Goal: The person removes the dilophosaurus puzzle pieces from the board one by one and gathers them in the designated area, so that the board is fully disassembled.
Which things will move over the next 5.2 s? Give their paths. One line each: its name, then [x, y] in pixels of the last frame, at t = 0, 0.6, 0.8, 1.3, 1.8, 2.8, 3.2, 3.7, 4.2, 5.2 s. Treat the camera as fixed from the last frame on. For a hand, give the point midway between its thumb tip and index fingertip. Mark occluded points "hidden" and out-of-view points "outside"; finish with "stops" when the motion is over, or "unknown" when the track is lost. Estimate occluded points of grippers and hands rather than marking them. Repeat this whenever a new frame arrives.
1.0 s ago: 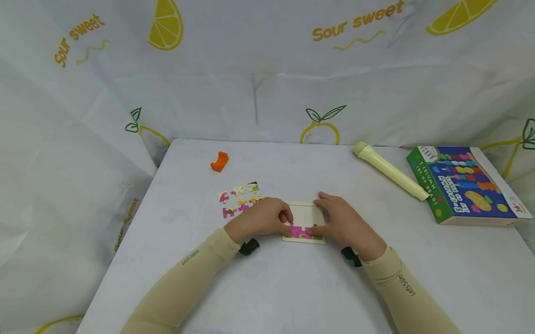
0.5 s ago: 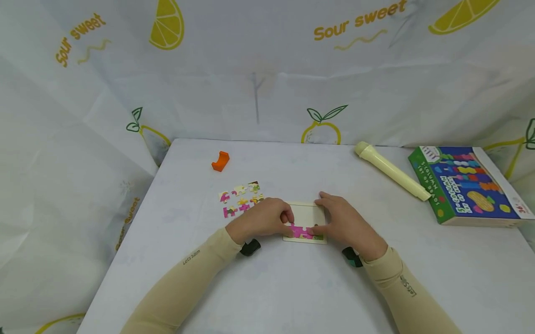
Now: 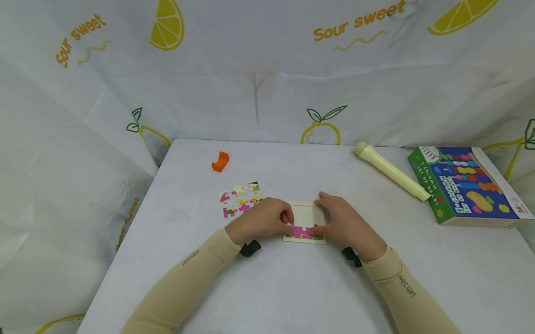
pink and green corner puzzle piece: [291, 233] [291, 233] [291, 232] [291, 232] [292, 233] [238, 224] stops
left hand: [299, 231] [300, 230] [299, 229] [300, 229] [300, 227] [243, 219] [247, 211] [303, 226] [308, 231] [308, 235]

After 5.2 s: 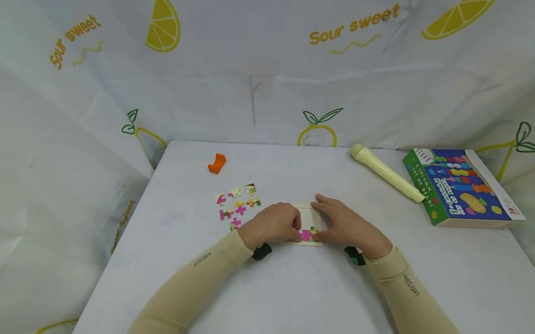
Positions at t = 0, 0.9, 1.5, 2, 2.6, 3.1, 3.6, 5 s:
mostly pink puzzle piece: [303, 236] [303, 234] [283, 221] [251, 218] stops
left hand: [305, 237] [306, 232] [285, 218] [254, 213] [259, 212] [310, 224] [318, 234] [318, 229]

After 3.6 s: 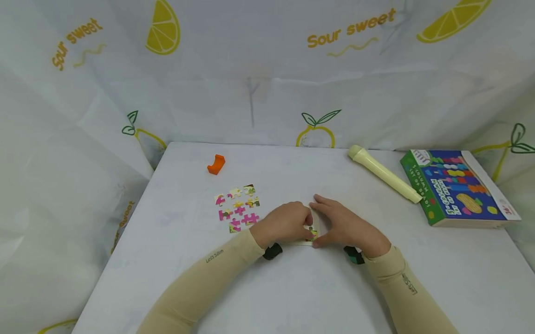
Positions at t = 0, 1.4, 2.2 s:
green, pink and cream puzzle piece: [313, 234] [312, 234] [268, 216]
left hand: [317, 234] [316, 229] [275, 209]

